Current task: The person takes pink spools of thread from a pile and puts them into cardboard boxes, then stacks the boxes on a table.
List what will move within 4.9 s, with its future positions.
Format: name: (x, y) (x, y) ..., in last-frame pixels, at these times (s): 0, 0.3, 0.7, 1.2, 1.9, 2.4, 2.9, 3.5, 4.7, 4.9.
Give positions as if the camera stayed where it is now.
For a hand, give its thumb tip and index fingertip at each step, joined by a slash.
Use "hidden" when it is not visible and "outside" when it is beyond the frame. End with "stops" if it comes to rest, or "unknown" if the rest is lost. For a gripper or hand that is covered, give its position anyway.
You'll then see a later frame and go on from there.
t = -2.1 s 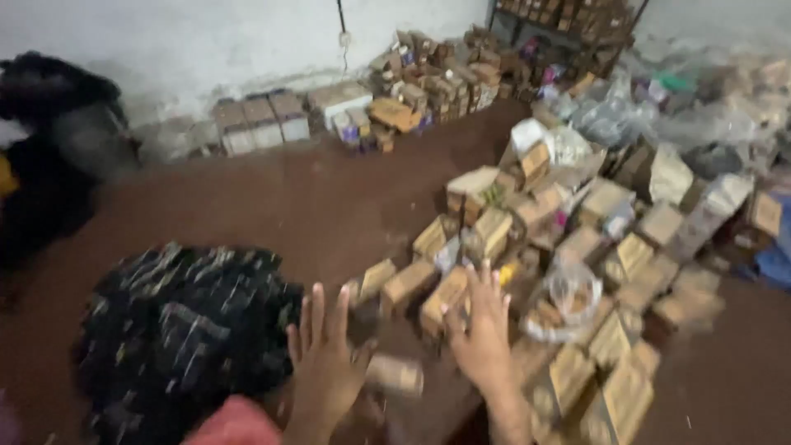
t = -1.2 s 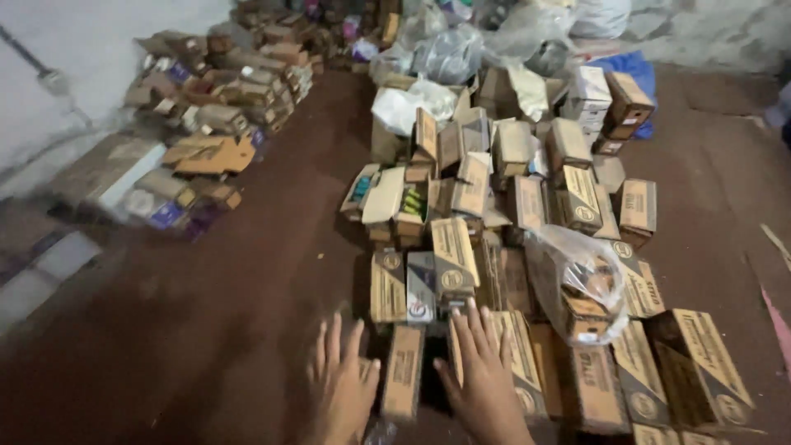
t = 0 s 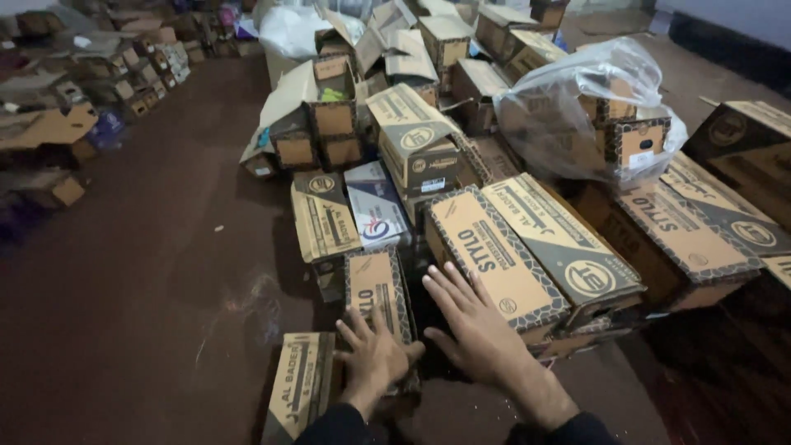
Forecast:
small STYLO cardboard thread box: (378, 309) (378, 328) (378, 317) (366, 349) (373, 345) stops
pink thread spool with black core: hidden hidden hidden (370, 319) (375, 312) (394, 297) (427, 319) (428, 313) (443, 319) (440, 320)
plastic-wrapped pink thread spool: hidden hidden hidden (380, 340) (380, 340) (380, 340) (391, 328) (398, 304) (421, 318) (416, 319)
left hand: (424, 341)/(372, 307) (389, 345)/(362, 310) (433, 347)/(381, 308) (319, 315)/(294, 299) (376, 336)/(375, 325) (381, 293)/(382, 289) (388, 346)/(389, 345) (400, 280)/(407, 289) (387, 294)/(381, 282) (384, 286)/(382, 276)
right hand: (426, 331)/(425, 278) (414, 335)/(412, 279) (416, 333)/(405, 283) (417, 333)/(409, 281) (432, 348)/(419, 321) (404, 306)/(430, 287) (430, 286)/(426, 300) (433, 264)/(414, 284) (440, 286)/(422, 285) (437, 287)/(417, 286)

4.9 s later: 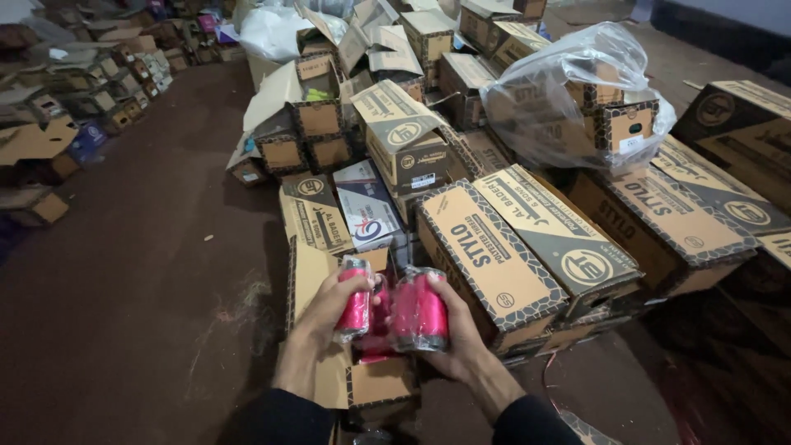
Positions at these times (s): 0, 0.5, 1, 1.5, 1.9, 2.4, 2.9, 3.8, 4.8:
small STYLO cardboard thread box: (368, 349) (368, 349) (368, 349) (368, 349) (368, 349) (368, 349) (370, 328) (372, 319) (373, 330)
pink thread spool with black core: (429, 310) (417, 327) (416, 322) (445, 302) (457, 297) (465, 299) (461, 295) (474, 275) (458, 264)
plastic-wrapped pink thread spool: (405, 311) (361, 332) (356, 330) (390, 308) (397, 301) (403, 303) (403, 299) (405, 275) (383, 273)
plastic-wrapped pink thread spool: (355, 298) (383, 334) (385, 336) (415, 315) (423, 309) (428, 310) (425, 305) (436, 279) (418, 280)
left hand: (374, 280)/(371, 271) (356, 260)/(402, 292) (358, 258)/(386, 286) (349, 315)/(360, 275) (360, 305)/(358, 276) (387, 323)/(382, 303) (354, 283)/(348, 280) (372, 333)/(388, 279) (388, 249)/(399, 255)
right hand: (427, 278)/(407, 279) (415, 301)/(369, 279) (413, 292)/(374, 299) (452, 275)/(420, 278) (464, 267)/(425, 269) (471, 269)/(425, 267) (467, 265)/(431, 269) (491, 242)/(437, 241) (465, 235)/(420, 246)

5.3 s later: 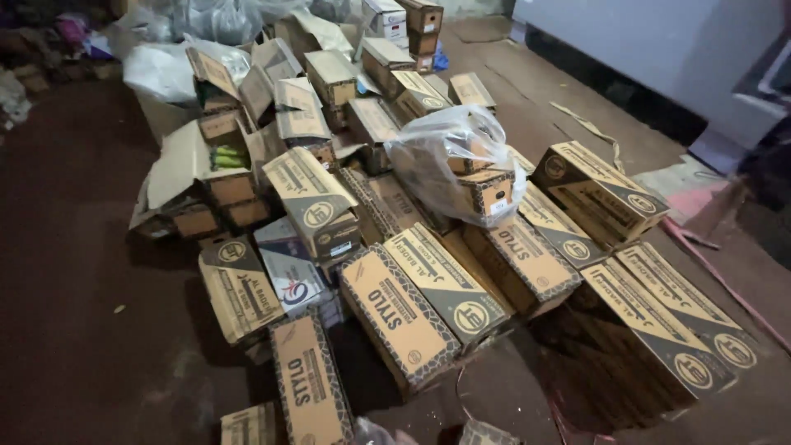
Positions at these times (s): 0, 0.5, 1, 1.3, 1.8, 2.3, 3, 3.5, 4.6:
pink thread spool with black core: (417, 406) outside hidden hidden hidden hidden hidden hidden hidden
plastic-wrapped pink thread spool: (390, 347) (638, 240) hidden hidden hidden hidden hidden hidden hidden
plastic-wrapped pink thread spool: (407, 337) (600, 217) hidden hidden hidden hidden hidden hidden hidden

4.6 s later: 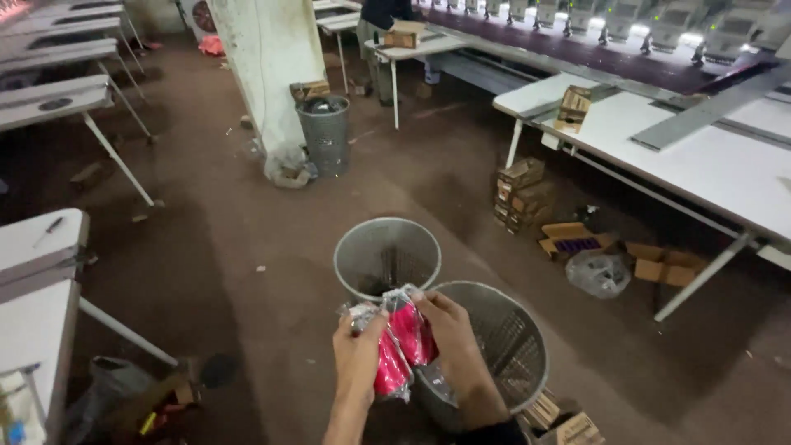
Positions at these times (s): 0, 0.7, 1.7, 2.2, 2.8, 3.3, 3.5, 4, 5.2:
pink thread spool with black core: (412, 329) (357, 290) (501, 283) (508, 313) (457, 310) (420, 297) (408, 293) (404, 294) (381, 302)
plastic-wrapped pink thread spool: hidden hidden (414, 355) (439, 333) (425, 303) (392, 276) (372, 291) (376, 282) (358, 292)
plastic-wrapped pink thread spool: (386, 362) (324, 321) (397, 346) (421, 339) (404, 318) (356, 324) (358, 333) (356, 317) (335, 304)
left hand: (385, 311)/(383, 308) (330, 283)/(331, 289) (397, 312)/(392, 318) (413, 304)/(416, 306) (399, 285)/(406, 278) (351, 285)/(347, 281) (357, 276)/(367, 292) (367, 276)/(365, 265) (336, 275)/(337, 280)
right hand: (414, 294)/(413, 303) (342, 270)/(341, 276) (497, 265)/(490, 271) (491, 301)/(486, 303) (438, 286)/(430, 295) (401, 277)/(392, 273) (389, 296)/(377, 276) (385, 256)/(372, 267) (363, 260)/(355, 266)

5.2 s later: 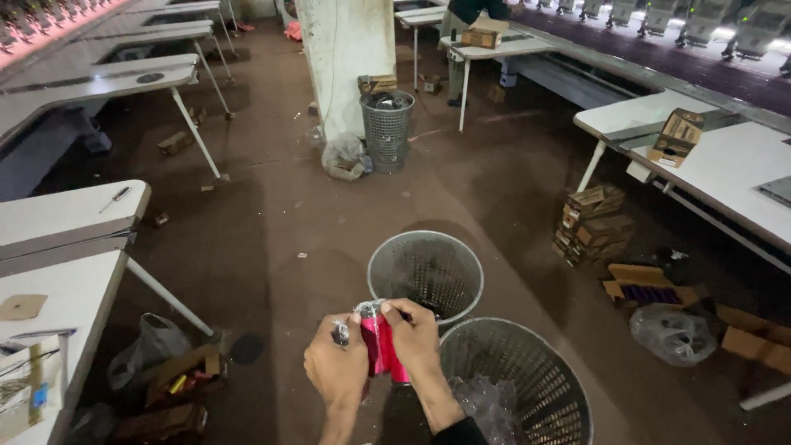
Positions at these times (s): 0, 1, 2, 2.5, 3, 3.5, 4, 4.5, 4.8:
pink thread spool with black core: (398, 356) (392, 368) (379, 385) (242, 390) outside outside outside outside outside
plastic-wrapped pink thread spool: (374, 337) (361, 340) (341, 376) outside outside outside outside outside outside
plastic-wrapped pink thread spool: (346, 346) (345, 381) outside outside outside outside outside outside outside
left hand: (353, 314)/(354, 317) (348, 318)/(351, 318) (356, 377)/(351, 349) outside outside outside outside outside outside
right hand: (386, 302)/(376, 306) (362, 315)/(359, 310) (349, 335)/(347, 345) (253, 371)/(252, 373) (27, 423)/(44, 424) outside outside outside outside

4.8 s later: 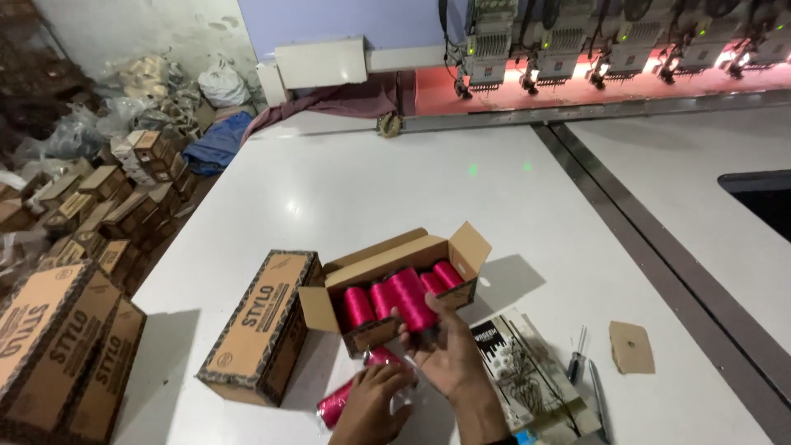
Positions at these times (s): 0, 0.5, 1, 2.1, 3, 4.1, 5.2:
pink thread spool with black core: (412, 300) (373, 290) (320, 294) (348, 214) (353, 220) (396, 214) (418, 287)
plastic-wrapped pink thread spool: (337, 405) (352, 397) stops
left hand: (409, 403)/(414, 377) (338, 296)/(340, 270) (323, 320)/(321, 277) (363, 236)/(358, 227) (359, 245)/(355, 245) (300, 256)/(296, 252) (372, 326)/(359, 295)
right hand: (426, 300)/(413, 300) (392, 281)/(366, 287) (342, 291)/(350, 266) (374, 248)/(382, 208) (368, 250)/(373, 211) (425, 220)/(412, 221) (417, 287)/(424, 273)

